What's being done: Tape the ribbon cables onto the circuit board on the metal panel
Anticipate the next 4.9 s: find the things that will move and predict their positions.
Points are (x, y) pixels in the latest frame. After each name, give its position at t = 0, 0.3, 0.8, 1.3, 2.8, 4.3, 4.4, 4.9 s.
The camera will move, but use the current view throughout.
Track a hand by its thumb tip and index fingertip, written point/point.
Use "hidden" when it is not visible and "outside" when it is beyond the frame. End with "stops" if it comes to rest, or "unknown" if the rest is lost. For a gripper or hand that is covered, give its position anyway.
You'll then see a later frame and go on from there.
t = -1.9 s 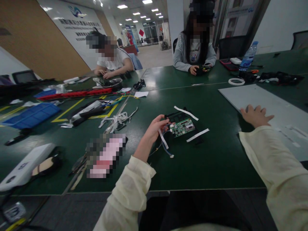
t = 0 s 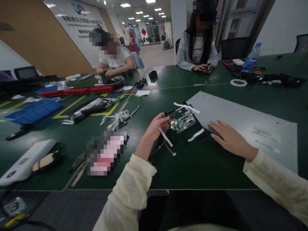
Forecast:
green circuit board in black frame with cables: (183, 123) (184, 123) (183, 124) (184, 125) (184, 124) (198, 127) stops
gray metal panel: (246, 128) (243, 127) (243, 127) (243, 127) (217, 131) (197, 133) stops
white tape strip: (196, 135) (197, 135) (197, 136) hidden (226, 89) (219, 90) stops
left hand: (170, 119)/(168, 115) (171, 120)/(168, 115) (171, 120)/(169, 116) (171, 120)/(169, 117) (171, 119)/(168, 117) (180, 123)/(178, 118) (179, 126)/(176, 119) (173, 131)/(169, 123)
right hand: (213, 136)/(210, 126) (205, 130)/(210, 133) (200, 131)/(214, 140) unknown

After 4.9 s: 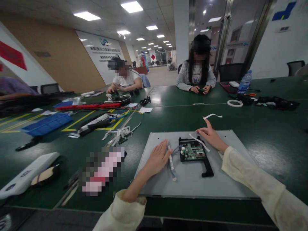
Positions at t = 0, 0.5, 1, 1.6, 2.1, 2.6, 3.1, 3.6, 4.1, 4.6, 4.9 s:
green circuit board in black frame with cables: (193, 151) (193, 151) (190, 145) (191, 145) (191, 146) (191, 147) stops
white tape strip: (213, 115) (210, 113) (209, 113) (207, 114) (206, 115) (206, 115) (206, 115) (205, 116) (207, 118) (208, 118) (212, 118)
left hand: (171, 151)/(169, 141) (168, 146)/(166, 137) (182, 145)/(180, 133) (193, 143)/(191, 135) stops
right hand: (200, 132)/(205, 118) (198, 129)/(203, 115) (197, 129)/(202, 116) (197, 131)/(201, 117) (196, 132)/(199, 118) (195, 134)/(199, 118) (195, 135)/(199, 118) (195, 135)/(199, 118) (197, 135)/(201, 117) (198, 133)/(203, 117) (201, 133)/(205, 117)

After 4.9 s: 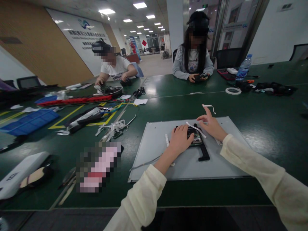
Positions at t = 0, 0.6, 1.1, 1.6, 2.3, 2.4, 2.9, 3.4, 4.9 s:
white tape strip: (210, 107) (216, 112) (215, 113) (218, 114) (216, 114) (216, 113) (209, 115) (209, 116) (204, 118)
right hand: (200, 123)/(204, 106) (203, 132)/(209, 111) (203, 135)/(208, 112) (205, 132)/(211, 111) (205, 131)/(210, 111) (205, 131)/(210, 111) (205, 132)/(203, 115) (205, 132)/(204, 115) (206, 133)/(199, 118)

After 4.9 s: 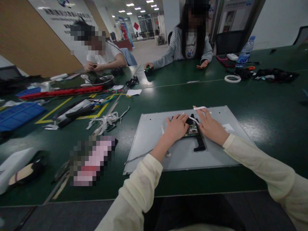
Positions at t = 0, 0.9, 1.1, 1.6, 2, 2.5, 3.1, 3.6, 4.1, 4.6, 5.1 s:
white tape strip: (200, 108) (202, 109) (202, 110) (201, 111) (198, 113) (193, 121) (193, 121) (193, 121) stops
white tape strip: (163, 130) (163, 130) (164, 138) (164, 140) (166, 134) (165, 134) (164, 135) (165, 134) (167, 134) stops
left hand: (187, 123)/(189, 116) (165, 117)/(166, 113) (163, 125)/(164, 121) (162, 128)/(163, 129) (162, 123)/(159, 123) (159, 127)/(157, 122) (156, 139)/(159, 127) (161, 134)/(160, 123) (162, 127)/(159, 117) (169, 129)/(167, 120) (168, 127)/(168, 120)
right hand: (202, 124)/(195, 108) (200, 128)/(198, 107) (198, 129)/(196, 108) (198, 130)/(195, 109) (195, 133)/(192, 112) (193, 141)/(185, 124) (193, 142)/(186, 122) (193, 142)/(186, 121) (193, 142)/(186, 121) (193, 142)/(185, 123) (193, 142)/(184, 125)

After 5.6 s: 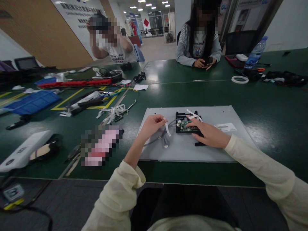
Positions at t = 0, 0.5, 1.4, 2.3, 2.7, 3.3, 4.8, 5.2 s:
white tape strip: (192, 116) (193, 117) (192, 116) (196, 122) (198, 124) (198, 123) (209, 122) (194, 114)
left hand: (168, 120)/(167, 123) (169, 128)/(170, 118) (171, 131)/(173, 119) (182, 114)/(186, 112) (193, 121)/(190, 130) (193, 127)/(192, 133) (187, 121)/(187, 118) (185, 121)/(187, 114)
right hand: (194, 136)/(187, 120) (194, 136)/(187, 118) (194, 136)/(187, 120) (208, 126)/(203, 130) (206, 121)/(203, 128) (204, 116)/(197, 117) (206, 123)/(199, 120) (207, 121)/(201, 108)

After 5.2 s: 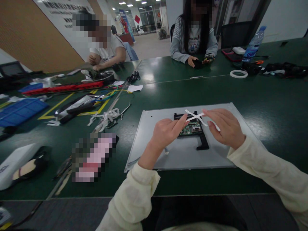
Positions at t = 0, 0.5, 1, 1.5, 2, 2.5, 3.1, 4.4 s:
white tape strip: (195, 117) (198, 116) (194, 122) (189, 116) (196, 125) (195, 125) (196, 124) (192, 119)
left hand: (185, 125)/(187, 117) (187, 126)/(187, 119) (186, 125)/(187, 117) (177, 116)/(173, 99) (191, 128)/(194, 126) (191, 127)/(194, 124) (189, 126)/(191, 126) (185, 121)/(186, 117)
right hand: (209, 125)/(203, 111) (204, 124)/(211, 103) (207, 123)/(197, 119) (205, 123)/(197, 118) (201, 128)/(194, 123) (200, 128)/(197, 128) (202, 128)/(198, 126) (206, 123)/(199, 114)

